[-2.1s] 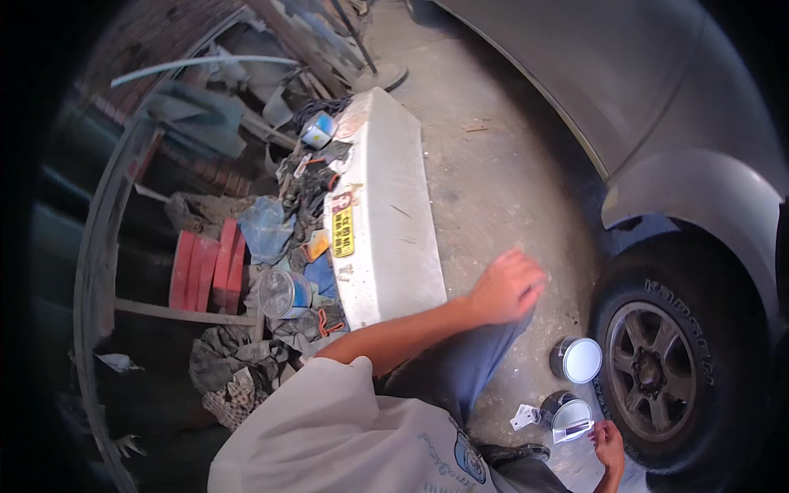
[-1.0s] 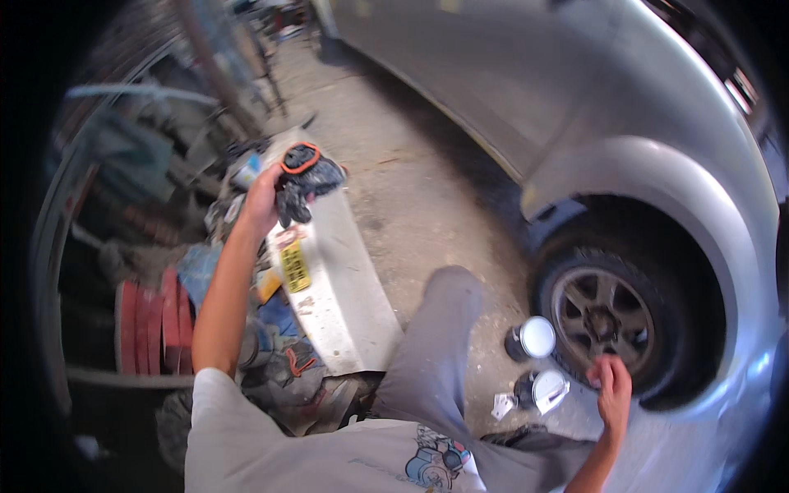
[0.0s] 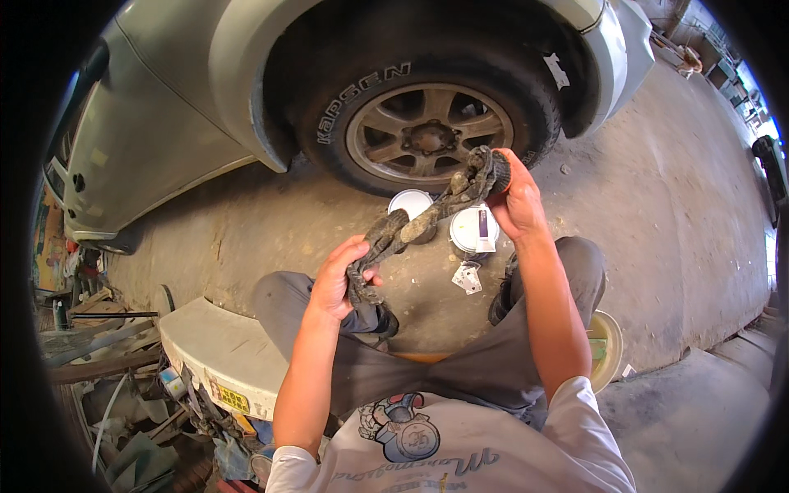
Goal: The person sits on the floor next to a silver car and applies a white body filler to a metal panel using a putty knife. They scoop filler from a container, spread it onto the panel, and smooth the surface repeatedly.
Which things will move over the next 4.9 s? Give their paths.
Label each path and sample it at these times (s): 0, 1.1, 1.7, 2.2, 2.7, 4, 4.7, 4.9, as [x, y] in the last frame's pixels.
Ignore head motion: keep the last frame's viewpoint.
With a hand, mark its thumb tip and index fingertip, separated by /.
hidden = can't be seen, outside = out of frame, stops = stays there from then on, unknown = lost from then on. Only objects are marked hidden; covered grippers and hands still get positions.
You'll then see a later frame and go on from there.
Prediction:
gray work glove with orange cuff: [376, 246] [394, 256] [390, 237] hidden hidden [383, 231] [377, 238] [378, 237]
gray work glove with orange cuff: [475, 181] [453, 252] [460, 244] hidden hidden hidden hidden hidden
left hand: [363, 245]/[373, 241] [374, 242]/[384, 242] [356, 246]/[358, 254] [379, 238]/[386, 230] [386, 247]/[383, 241] [371, 194]/[377, 181] [377, 221]/[400, 205] [387, 226]/[410, 211]
right hand: [499, 162]/[489, 156] [420, 221]/[423, 232] [434, 213]/[433, 214] [396, 251]/[394, 249] [386, 260]/[380, 246] [362, 280]/[359, 267] [359, 292]/[355, 276] [359, 293]/[354, 279]

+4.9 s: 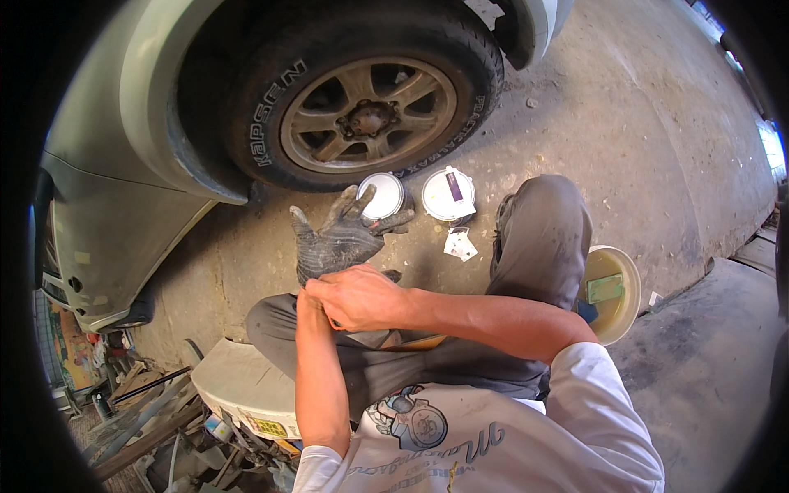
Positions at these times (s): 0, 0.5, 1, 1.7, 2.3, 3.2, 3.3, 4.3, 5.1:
gray work glove with orange cuff: [337, 242] [328, 239] [307, 229] hidden hidden hidden hidden hidden hidden
gray work glove with orange cuff: hidden hidden hidden [388, 233] [418, 308] hidden hidden hidden hidden
left hand: [348, 225]/[364, 203] [347, 222]/[364, 195] [272, 203]/[299, 178] [263, 246]/[309, 199] [266, 287]/[312, 251] [295, 336]/[358, 331] [297, 338]/[358, 334] [252, 241]/[234, 225] [352, 236]/[360, 226]
right hand: [331, 306]/[322, 293] [332, 312]/[320, 298] [326, 302]/[314, 292] [355, 196]/[352, 205] [374, 294]/[353, 281] [354, 328]/[349, 326] [356, 335]/[350, 333] [320, 340]/[331, 315] [323, 324]/[333, 313]

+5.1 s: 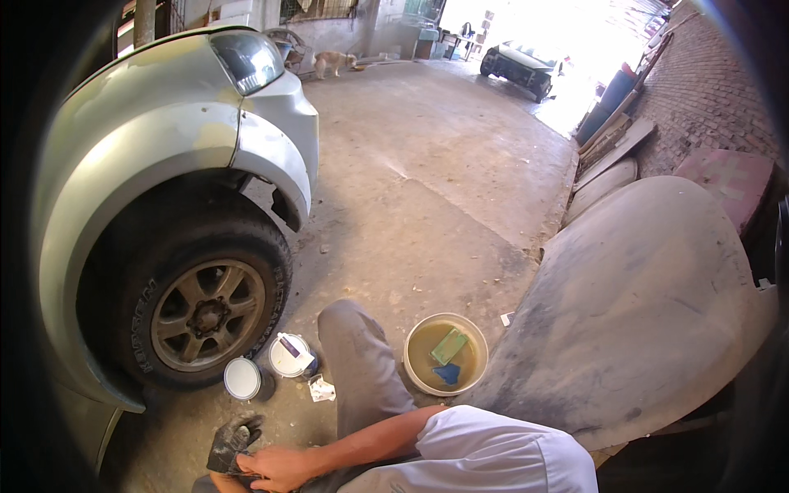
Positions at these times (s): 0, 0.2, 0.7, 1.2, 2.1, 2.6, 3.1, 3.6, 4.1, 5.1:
gray work glove with orange cuff: hidden hidden hidden hidden [291, 472] [265, 417] [258, 425] [263, 428] [254, 421] [229, 424]
left hand: [232, 408]/[235, 402] [233, 411]/[238, 405] [226, 429]/[236, 426] [205, 426]/[220, 418] [168, 418]/[184, 396] [258, 426]/[254, 420] [249, 427]/[244, 420] [259, 429]/[253, 425] [250, 427]/[246, 421] [246, 423]/[239, 413]
right hand: [245, 476]/[246, 465] [239, 473]/[242, 465] [241, 464]/[229, 451] [244, 485]/[236, 478] [262, 463]/[268, 463] [247, 401]/[249, 405] [256, 404]/[258, 403] [273, 432]/[277, 431] [271, 424]/[256, 407] [252, 400]/[236, 396]

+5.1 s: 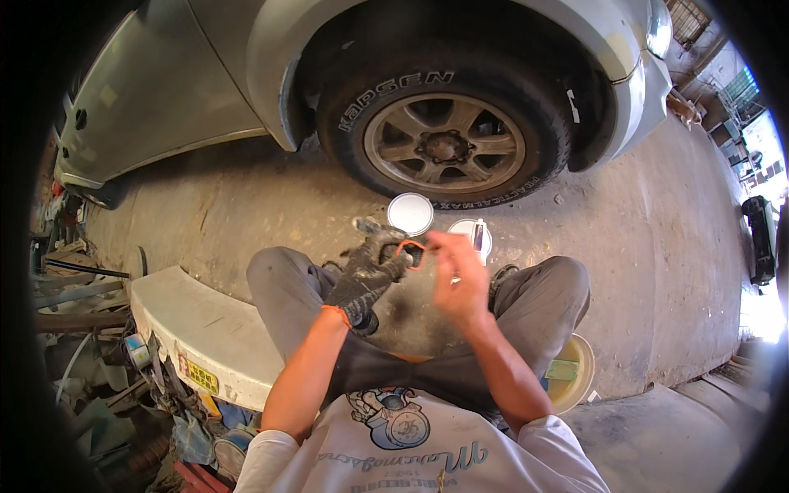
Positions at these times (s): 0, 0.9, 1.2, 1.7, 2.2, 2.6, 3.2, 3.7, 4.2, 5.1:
gray work glove with orange cuff: [388, 243] [413, 234] [419, 238] [407, 234] [424, 243] [422, 245] [440, 249] [429, 252] [428, 251] hidden
left hand: [407, 259]/[407, 245] [420, 280]/[414, 279] [412, 278]/[407, 275] [420, 278]/[416, 268] [440, 310]/[438, 295] [433, 317]/[428, 306] [442, 320]/[435, 316] [444, 322]/[436, 319] [440, 331]/[432, 325] [396, 286]/[395, 281]
right hand: [445, 253]/[437, 236] [420, 248]/[418, 247] [407, 254]/[409, 247] [391, 240]/[384, 226] [435, 220]/[407, 209] [415, 212]/[391, 221] [428, 215]/[412, 219] [427, 219]/[403, 218] [430, 202]/[389, 217] [370, 291]/[370, 279]

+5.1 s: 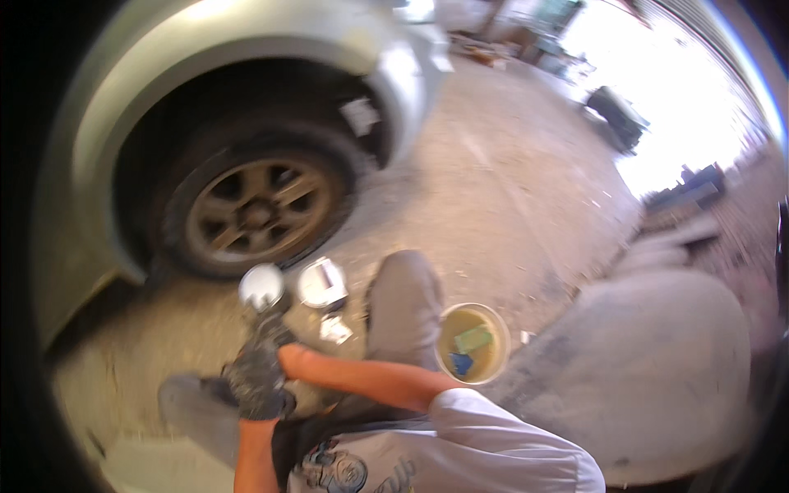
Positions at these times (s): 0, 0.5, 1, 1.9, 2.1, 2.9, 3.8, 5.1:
shiny metal putty scraper: hidden hidden hidden hidden hidden hidden [218, 357] [272, 326]
left hand: [273, 361]/[270, 358] [269, 345]/[269, 345] [301, 369]/[303, 361] [341, 375]/[332, 366] [327, 373]/[313, 364] outside [213, 406]/[206, 382] [274, 366]/[266, 355]
right hand: [266, 374]/[261, 364] [263, 360]/[262, 350] [268, 394]/[271, 373] [262, 314]/[251, 297] [285, 286]/[282, 279] [307, 271]/[322, 286] [264, 367]/[246, 360] [286, 321]/[285, 316]

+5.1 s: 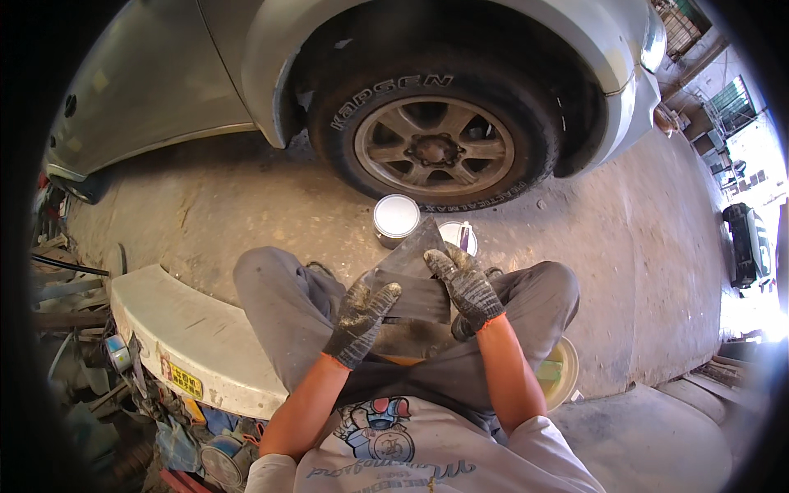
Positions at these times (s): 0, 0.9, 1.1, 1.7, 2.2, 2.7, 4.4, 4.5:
dark flat filler spreader: [413, 302] [374, 276] [364, 272] [376, 305] [379, 282] [381, 284] [369, 267] [371, 269]
shiny metal putty scraper: [411, 256] [399, 255] [395, 273] [397, 273] [419, 252] [435, 238] [399, 248] [396, 247]
left hand: [394, 293]/[388, 278] [375, 286]/[370, 275] [367, 289]/[367, 282] [373, 288]/[383, 274] [356, 286]/[374, 273] [354, 286]/[374, 269] [370, 300]/[378, 283] [371, 303]/[381, 285]
right hand: [429, 260]/[427, 254] [416, 271]/[422, 259] [402, 304]/[406, 297] [415, 283]/[420, 262] [437, 261]/[435, 250] [422, 279]/[421, 258] [400, 284]/[395, 258] [396, 284]/[392, 258]

